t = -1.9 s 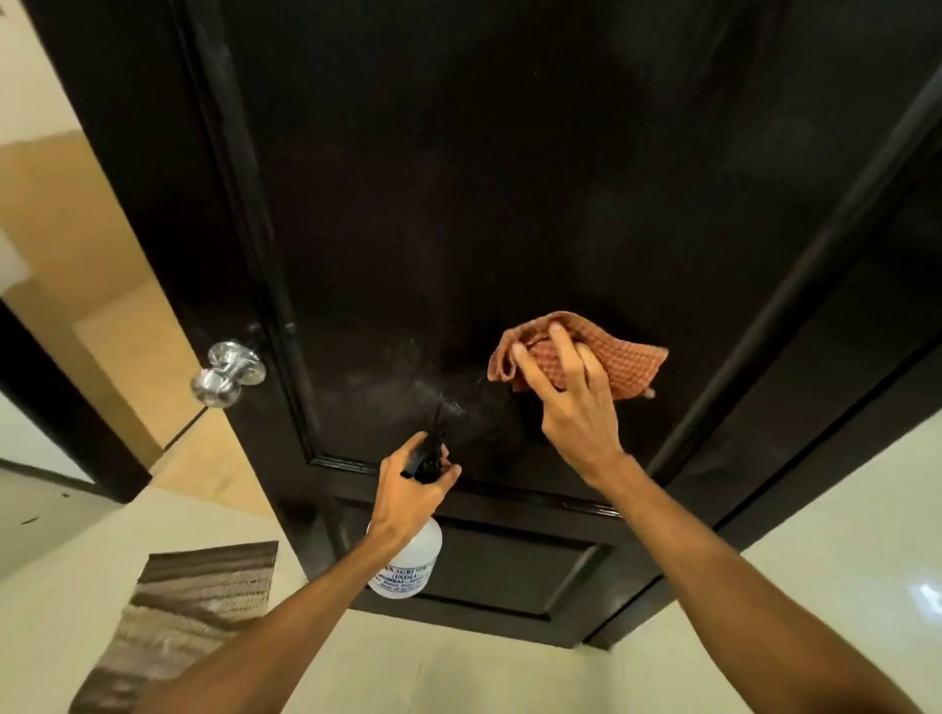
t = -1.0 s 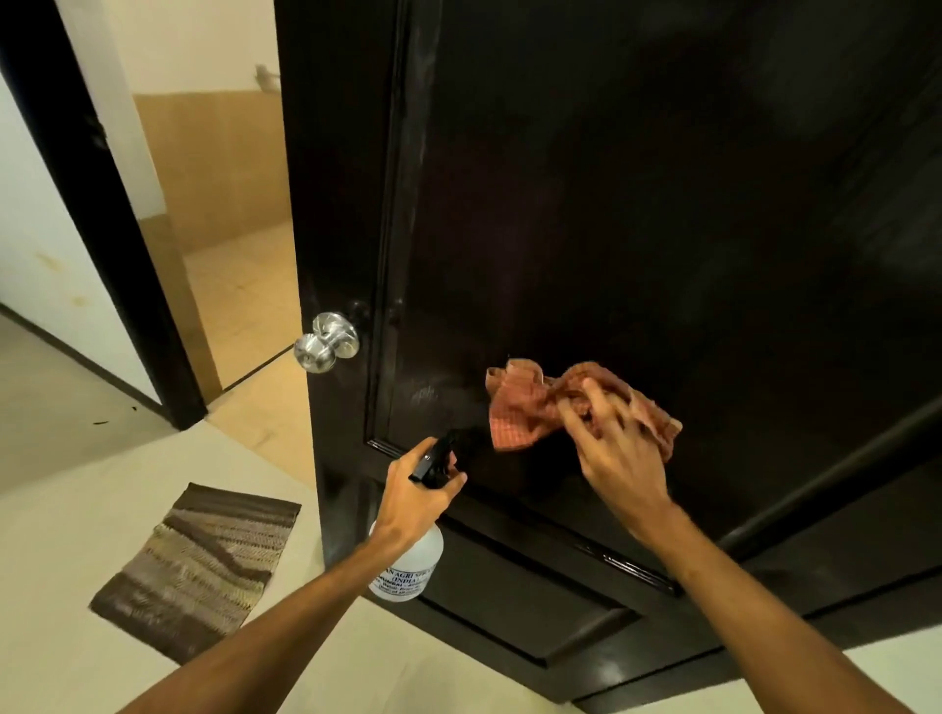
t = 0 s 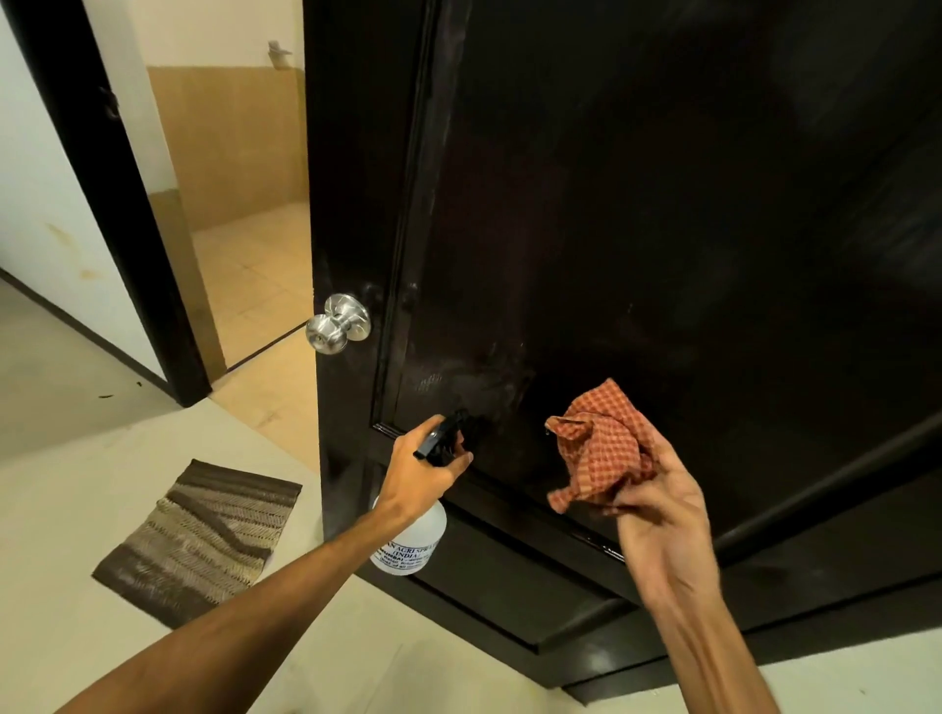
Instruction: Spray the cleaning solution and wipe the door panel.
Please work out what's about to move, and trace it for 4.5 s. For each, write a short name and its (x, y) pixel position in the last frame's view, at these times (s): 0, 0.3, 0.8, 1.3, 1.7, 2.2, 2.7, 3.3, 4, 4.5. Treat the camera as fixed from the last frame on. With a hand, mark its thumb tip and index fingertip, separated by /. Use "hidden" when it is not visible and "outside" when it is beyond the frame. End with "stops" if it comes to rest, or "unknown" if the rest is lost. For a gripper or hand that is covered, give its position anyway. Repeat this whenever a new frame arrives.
white spray bottle with black trigger: (414, 512) (410, 510) (403, 518) (396, 506) (373, 508) (392, 513) (468, 531) (534, 560) (598, 590) (606, 593)
red checkered cloth: (601, 446) (561, 438) (573, 384) (509, 404) (458, 378) (546, 454) (656, 508) (750, 513) (751, 601) (719, 607)
left hand: (469, 456)/(462, 445) (465, 453)/(459, 438) (458, 458)/(451, 445) (448, 448)/(441, 435) (426, 448)/(409, 433) (445, 457)/(440, 445) (529, 482)/(525, 472) (604, 519)/(603, 507) (671, 554)/(671, 544) (673, 563)/(672, 555)
right hand: (618, 495)/(623, 421) (571, 448)/(589, 414) (551, 414)/(545, 372) (530, 449)/(481, 410) (476, 422)/(436, 393) (546, 476)/(524, 448) (647, 527)/(667, 500) (753, 536)/(785, 507) (767, 612)/(779, 590) (744, 616)/(765, 624)

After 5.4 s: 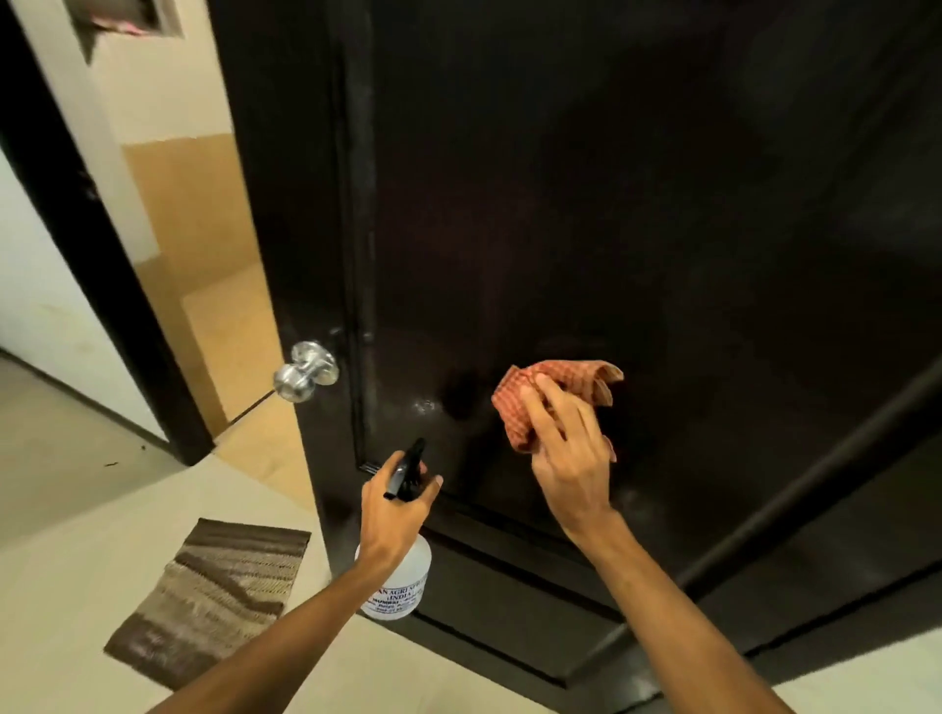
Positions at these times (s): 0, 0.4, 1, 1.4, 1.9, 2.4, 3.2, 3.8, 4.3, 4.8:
white spray bottle with black trigger: (397, 552) (290, 539) (251, 540) (261, 523) (259, 459) (227, 355) (250, 239) (225, 297) outside outside
red checkered cloth: (551, 397) (386, 359) (350, 427) (366, 296) (362, 308) (352, 159) outside outside outside outside
left hand: (438, 482)/(428, 474) (335, 466)/(320, 461) (297, 469)/(284, 459) (309, 449)/(296, 440) (310, 379)/(285, 351) (274, 255)/(258, 253) (311, 98)/(286, 95) (291, 178)/(264, 170) outside outside
right hand: (555, 425)/(536, 389) (377, 380)/(360, 366) (350, 456)/(332, 444) (363, 322)/(338, 302) (356, 354)/(334, 329) (353, 186)/(310, 143) (330, 42)/outside (338, 22)/outside unknown

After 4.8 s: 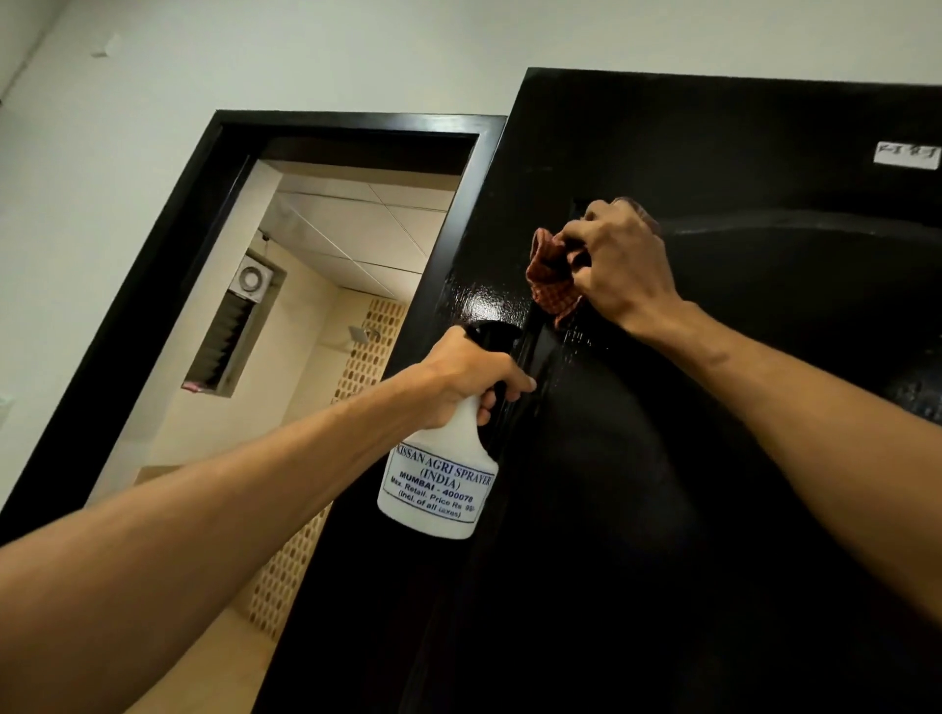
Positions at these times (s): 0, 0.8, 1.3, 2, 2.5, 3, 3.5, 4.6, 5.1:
white spray bottle with black trigger: (445, 449) (300, 496) (350, 584) outside outside outside outside (517, 331) (589, 320)
red checkered cloth: (568, 266) (423, 397) (520, 425) (466, 605) outside outside outside (636, 238) (748, 239)
left hand: (526, 392)/(519, 387) (390, 421)/(385, 393) (450, 498)/(434, 477) (421, 661)/(403, 634) outside outside outside (603, 275)/(593, 270) (682, 272)/(666, 271)
right hand: (581, 254)/(569, 237) (425, 399)/(391, 381) (534, 430)/(504, 404) (476, 607)/(458, 593) outside/(411, 705) outside outside/(389, 709) (667, 216)/(639, 204) (789, 217)/(758, 201)

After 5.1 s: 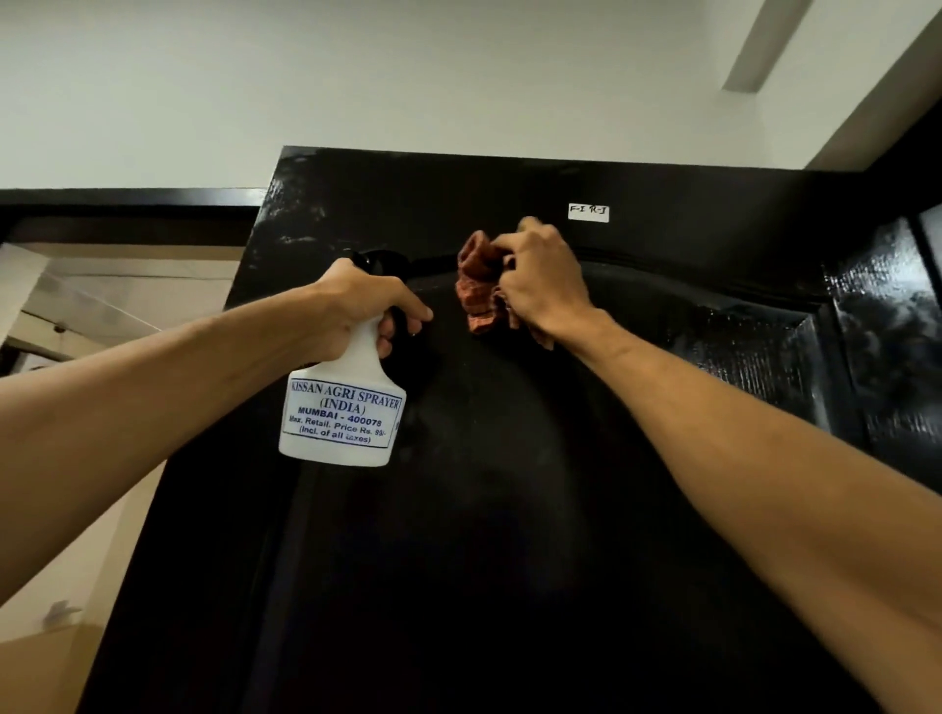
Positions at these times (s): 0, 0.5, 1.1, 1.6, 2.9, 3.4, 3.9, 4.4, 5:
white spray bottle with black trigger: (347, 380) (445, 363) (561, 386) (500, 370) (714, 519) (754, 618) outside outside outside
red checkered cloth: (489, 284) (662, 299) (762, 326) (612, 300) (822, 400) (866, 533) (893, 626) outside outside
left hand: (426, 321)/(414, 321) (530, 305)/(518, 304) (642, 326)/(630, 322) (587, 314)/(574, 311) (810, 453)/(794, 445) (855, 542)/(838, 528) (885, 688)/(853, 657) outside outside
right hand: (512, 263)/(490, 251) (691, 292)/(667, 280) (787, 316)/(761, 313) (636, 286)/(611, 290) (860, 398)/(832, 355) (891, 535)/(849, 487) (909, 644)/(879, 581) outside outside

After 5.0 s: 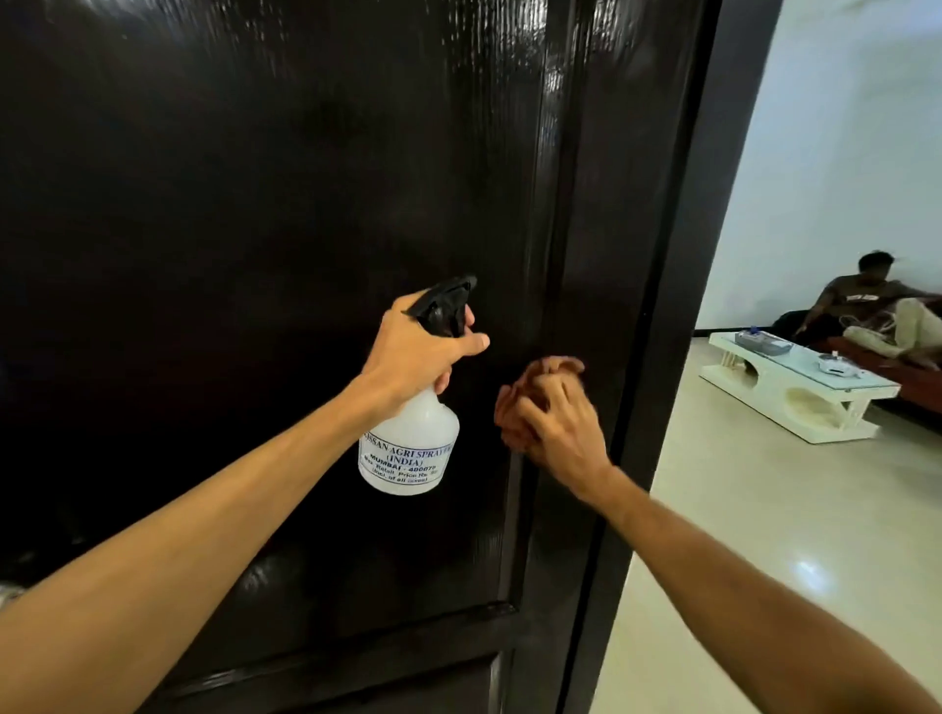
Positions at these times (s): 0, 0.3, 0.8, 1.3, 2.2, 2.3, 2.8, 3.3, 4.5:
white spray bottle with black trigger: (411, 417) (414, 466) (448, 486) (471, 495) (320, 598) (269, 627) outside outside outside
red checkered cloth: (530, 403) (534, 368) (595, 340) (607, 384) (451, 423) (416, 432) (117, 567) outside outside
left hand: (484, 338)/(468, 328) (484, 392)/(471, 381) (515, 411)/(503, 401) (535, 422)/(524, 413) (370, 498)/(356, 494) (322, 520)/(308, 517) (2, 691)/outside outside outside
right hand: (514, 422)/(524, 400) (530, 374)/(534, 361) (605, 363)/(609, 319) (618, 398)/(623, 359) (474, 432)/(461, 397) (434, 439)/(420, 411) (157, 560)/(119, 528) outside outside

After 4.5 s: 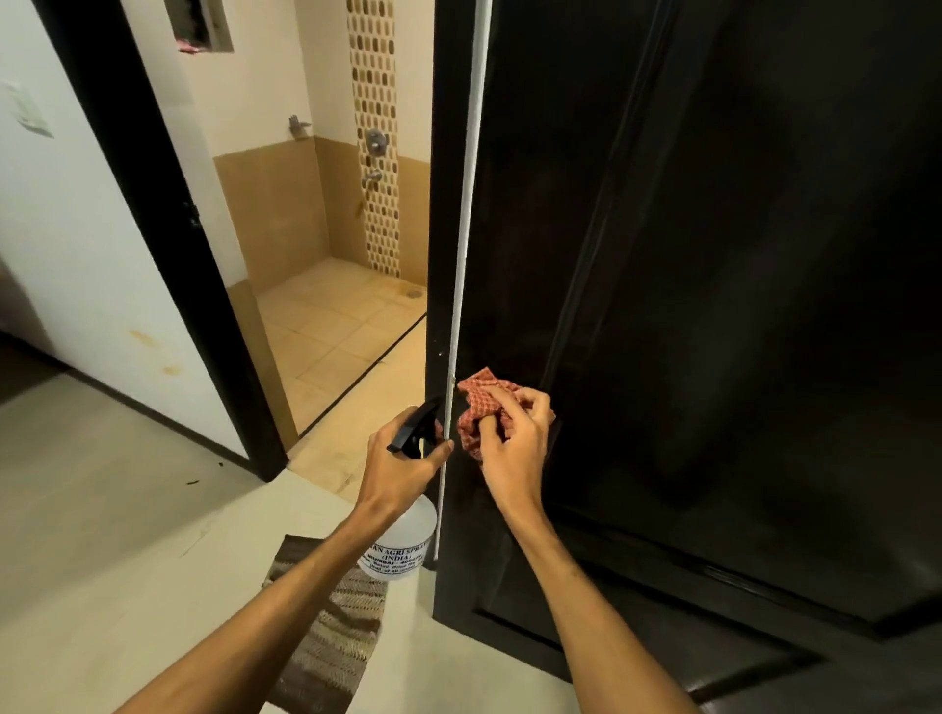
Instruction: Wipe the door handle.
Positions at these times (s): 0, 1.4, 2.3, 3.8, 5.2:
white spray bottle with black trigger: (399, 514) (387, 463) (382, 471) (364, 482) (332, 437)
red checkered cloth: (490, 411) (513, 449) (513, 404) (482, 426) (470, 411)
left hand: (455, 440)/(445, 426) (455, 418)/(449, 403) (448, 426)/(439, 415) (419, 432)/(410, 416) (396, 406)/(392, 394)
right hand: (493, 413)/(490, 387) (532, 451)/(521, 430) (530, 408)/(523, 378) (495, 404)/(498, 398) (461, 473)/(469, 431)

